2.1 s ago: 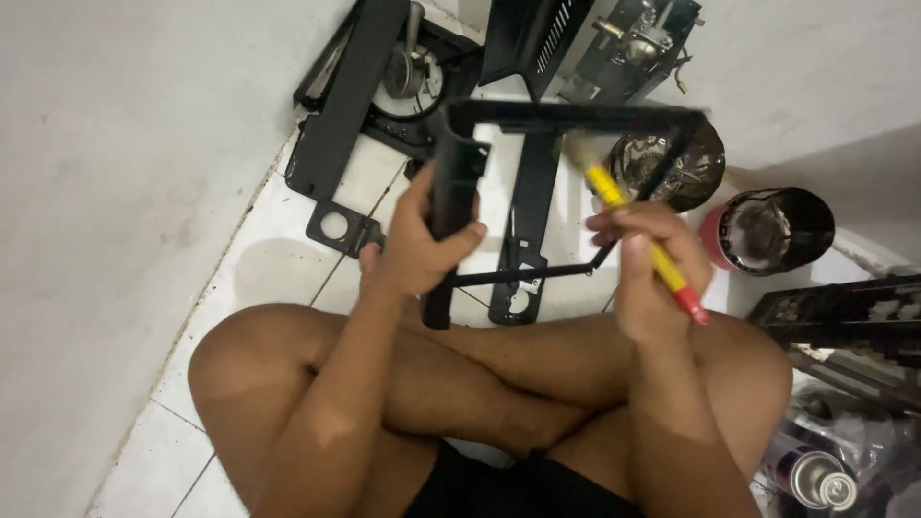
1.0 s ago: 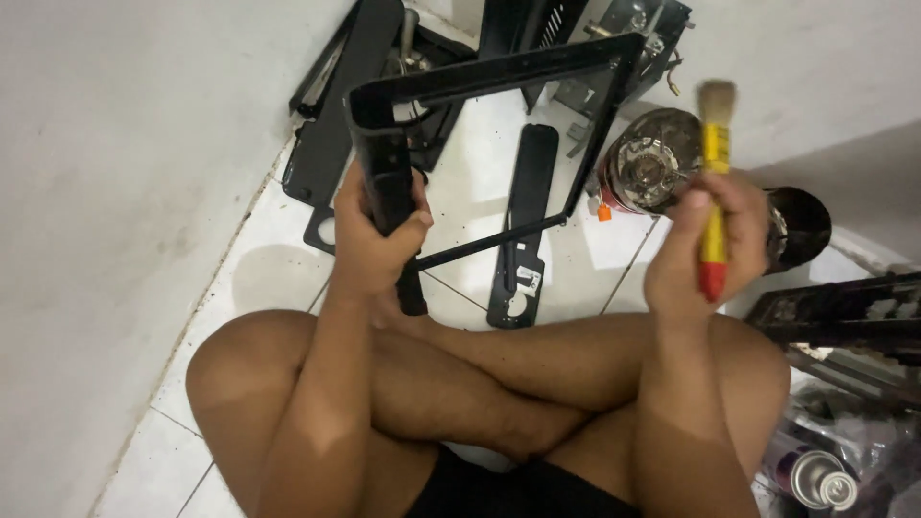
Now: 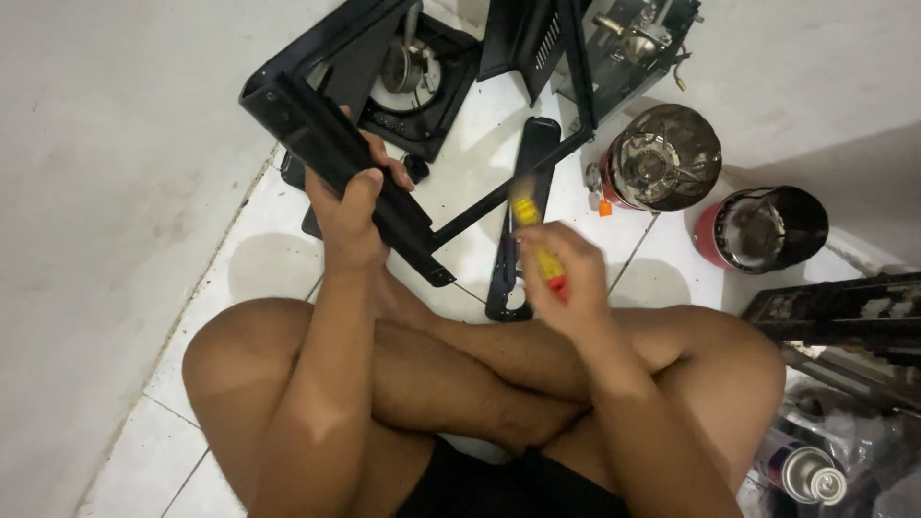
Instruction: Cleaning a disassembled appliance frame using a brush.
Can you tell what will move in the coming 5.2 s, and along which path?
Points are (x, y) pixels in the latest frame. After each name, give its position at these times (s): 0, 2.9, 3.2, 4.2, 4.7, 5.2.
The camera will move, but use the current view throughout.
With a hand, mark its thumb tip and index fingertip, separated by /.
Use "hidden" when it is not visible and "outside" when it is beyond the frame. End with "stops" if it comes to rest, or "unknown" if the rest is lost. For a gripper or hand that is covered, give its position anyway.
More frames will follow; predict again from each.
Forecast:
black rectangular stove frame: (417, 108) (401, 133) (417, 165) (394, 189) (321, 243) (430, 184)
yellow paintbrush with red tip: (538, 240) hidden (576, 293) (586, 414) (591, 331) (595, 270)
left hand: (379, 168)/(345, 111) (321, 266)/(296, 195) (338, 298)/(303, 225) (255, 394)/(235, 272) (204, 442)/(167, 319) (319, 277)/(362, 242)
right hand: (524, 249)/(514, 237) outside (534, 313)/(538, 305) (529, 441)/(551, 429) (567, 249)/(577, 237) (542, 239)/(568, 223)

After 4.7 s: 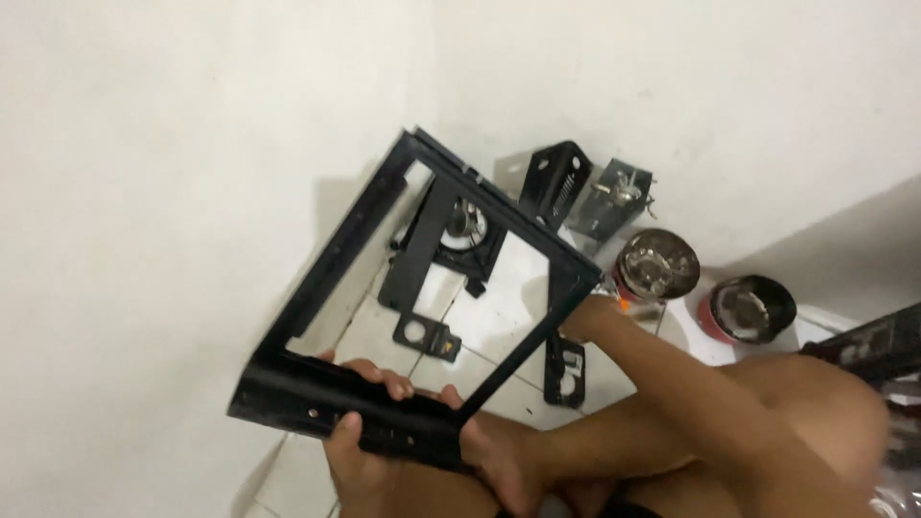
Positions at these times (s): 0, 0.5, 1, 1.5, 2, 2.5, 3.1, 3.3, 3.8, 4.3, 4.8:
black rectangular stove frame: (417, 302) (466, 280) (482, 266) (467, 249) (473, 250) (467, 258) (471, 261) (477, 260) (540, 301) stops
yellow paintbrush with red tip: (594, 396) (591, 352) (589, 341) (591, 317) (563, 327) (545, 341) (529, 354) (543, 343) (515, 347) (498, 352) (547, 298)
left hand: (357, 413)/(330, 351) (400, 340)/(423, 320) (431, 311)/(424, 282) (418, 295)/(423, 282) (431, 296)/(422, 286) (439, 298)/(420, 288) (446, 302)/(423, 290) (454, 308)/(433, 293) (484, 322)/(475, 302) stops
right hand: (565, 335)/(572, 327) (544, 330)/(563, 318) (536, 319)/(560, 303) (573, 297)/(576, 308) (554, 322)/(548, 331) (543, 329)/(535, 342) (527, 348)/(524, 352) (530, 350)/(526, 350) (515, 356)/(497, 340) (496, 369)/(484, 357) (557, 319)/(543, 305)

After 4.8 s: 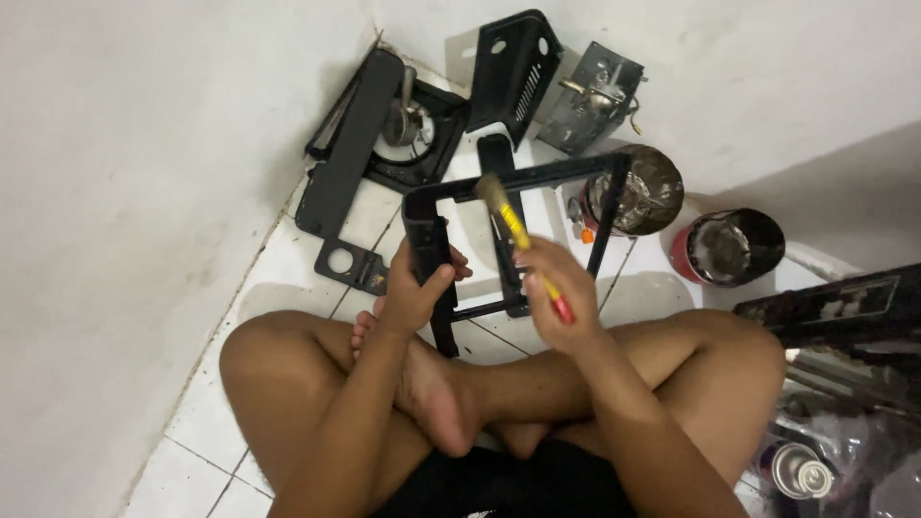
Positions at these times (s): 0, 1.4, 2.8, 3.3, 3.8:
black rectangular stove frame: (511, 242) (453, 210) (453, 198) (438, 189) (449, 192)
yellow paintbrush with red tip: (525, 248) (474, 325) (493, 302) (599, 233) (570, 235)
left hand: (452, 265)/(443, 247) (390, 245)/(400, 230) (373, 243)/(415, 237) (355, 243)/(368, 216) (368, 246)/(380, 216)
right hand: (536, 273)/(520, 256) (471, 332)/(456, 338) (497, 304)/(484, 310) (588, 234)/(574, 234) (557, 239)/(550, 238)

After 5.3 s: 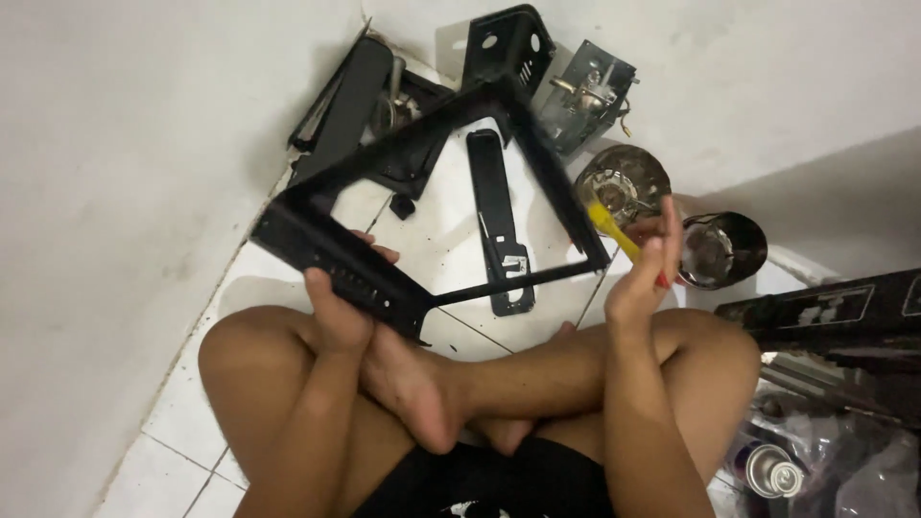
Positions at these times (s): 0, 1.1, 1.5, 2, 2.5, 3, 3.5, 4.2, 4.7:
black rectangular stove frame: (432, 213) (442, 247) (439, 209) (491, 224) (462, 220) (451, 219) (469, 222) stops
yellow paintbrush with red tip: (626, 242) (588, 267) (590, 246) (610, 245) (589, 252) (582, 251) (651, 247) (646, 243) (632, 236)
long narrow black panel with knob hole: (498, 222) (505, 193) (530, 194) stops
left hand: (301, 270)/(368, 241) (323, 290)/(370, 244) (336, 268)/(352, 212) (409, 255)/(397, 193) (370, 241)/(356, 177) (391, 170)/(378, 127) (428, 170)/(414, 179) (422, 169)/(410, 187) (421, 173)/(412, 183)
right hand: (656, 239)/(669, 199) (544, 264)/(547, 236) (579, 247)/(582, 238) (580, 234)/(585, 226) (542, 242)/(556, 242) (537, 254)/(560, 220) (688, 224)/(640, 222) (691, 212)/(656, 227) (657, 207)/(641, 223)

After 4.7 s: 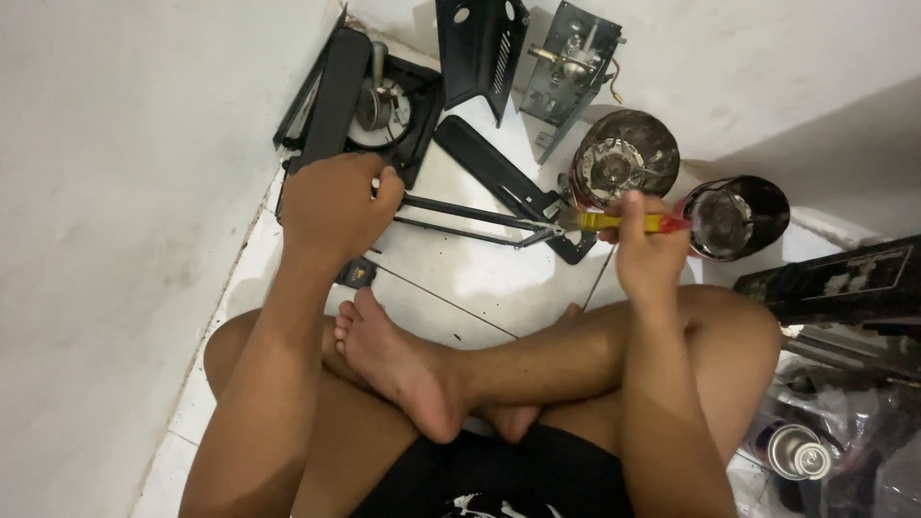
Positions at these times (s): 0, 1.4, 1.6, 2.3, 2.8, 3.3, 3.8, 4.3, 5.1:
black rectangular stove frame: (439, 216) (429, 199) (429, 200) (432, 196) (431, 203) (440, 213) stops
yellow paintbrush with red tip: (625, 222) (543, 251) (539, 252) (534, 234) (535, 241) (519, 258) (449, 269) (508, 250) (567, 262)
left hand: (386, 170)/(382, 180) (363, 159)/(349, 218) (360, 159)/(350, 216) (356, 161)/(350, 216) (366, 157)/(350, 214) (402, 168)/(376, 197) (416, 167)/(375, 218) stops
right hand: (651, 188)/(633, 207) (531, 254)/(532, 255) (529, 252)/(531, 249) (529, 223)/(526, 232) (532, 226)/(523, 240) (496, 246)/(499, 251) (447, 292)/(440, 275) (493, 250)/(492, 247) (553, 273)/(540, 274)

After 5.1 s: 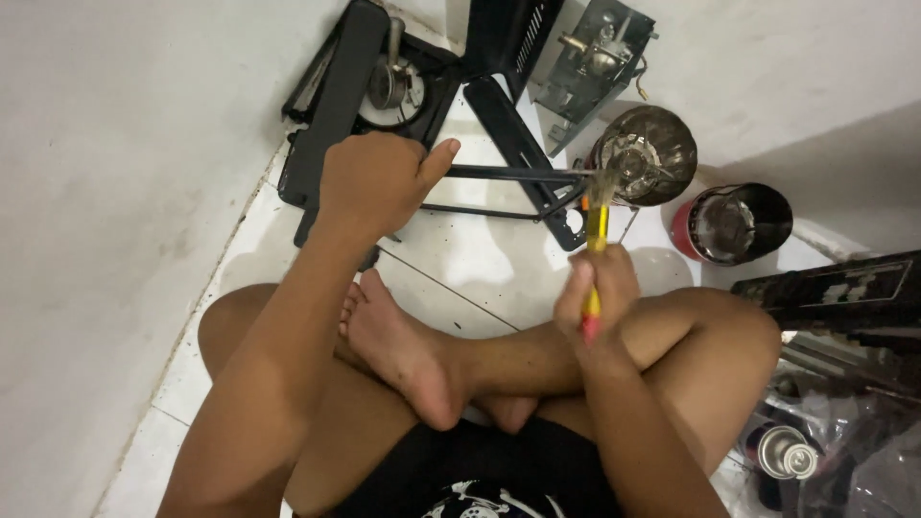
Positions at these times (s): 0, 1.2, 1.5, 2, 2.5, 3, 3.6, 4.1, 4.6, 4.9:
black rectangular stove frame: (475, 190) (487, 189) (485, 187) (479, 189) (472, 208) (479, 279) (520, 307) (534, 313) (503, 209) (494, 198)
yellow paintbrush with red tip: (596, 252) (581, 243) (591, 238) (575, 240) (648, 233) (637, 219) (708, 221) (769, 225) (653, 227) (636, 214)
left hand: (455, 139)/(404, 197) (458, 138)/(411, 198) (456, 141)/(413, 199) (454, 144)/(408, 202) (428, 155)/(376, 215) (395, 333)/(364, 297) (424, 393)/(402, 361) (427, 299)/(411, 253) (384, 209)/(387, 189) (352, 194)/(391, 185)
right hand: (582, 262)/(566, 262) (592, 244)/(563, 246) (584, 239)/(566, 246) (569, 238)/(555, 245) (645, 226)/(637, 223) (629, 214)/(640, 215) (688, 268)/(729, 243) (723, 263)/(775, 243) (617, 230)/(633, 237) (601, 214)/(611, 227)

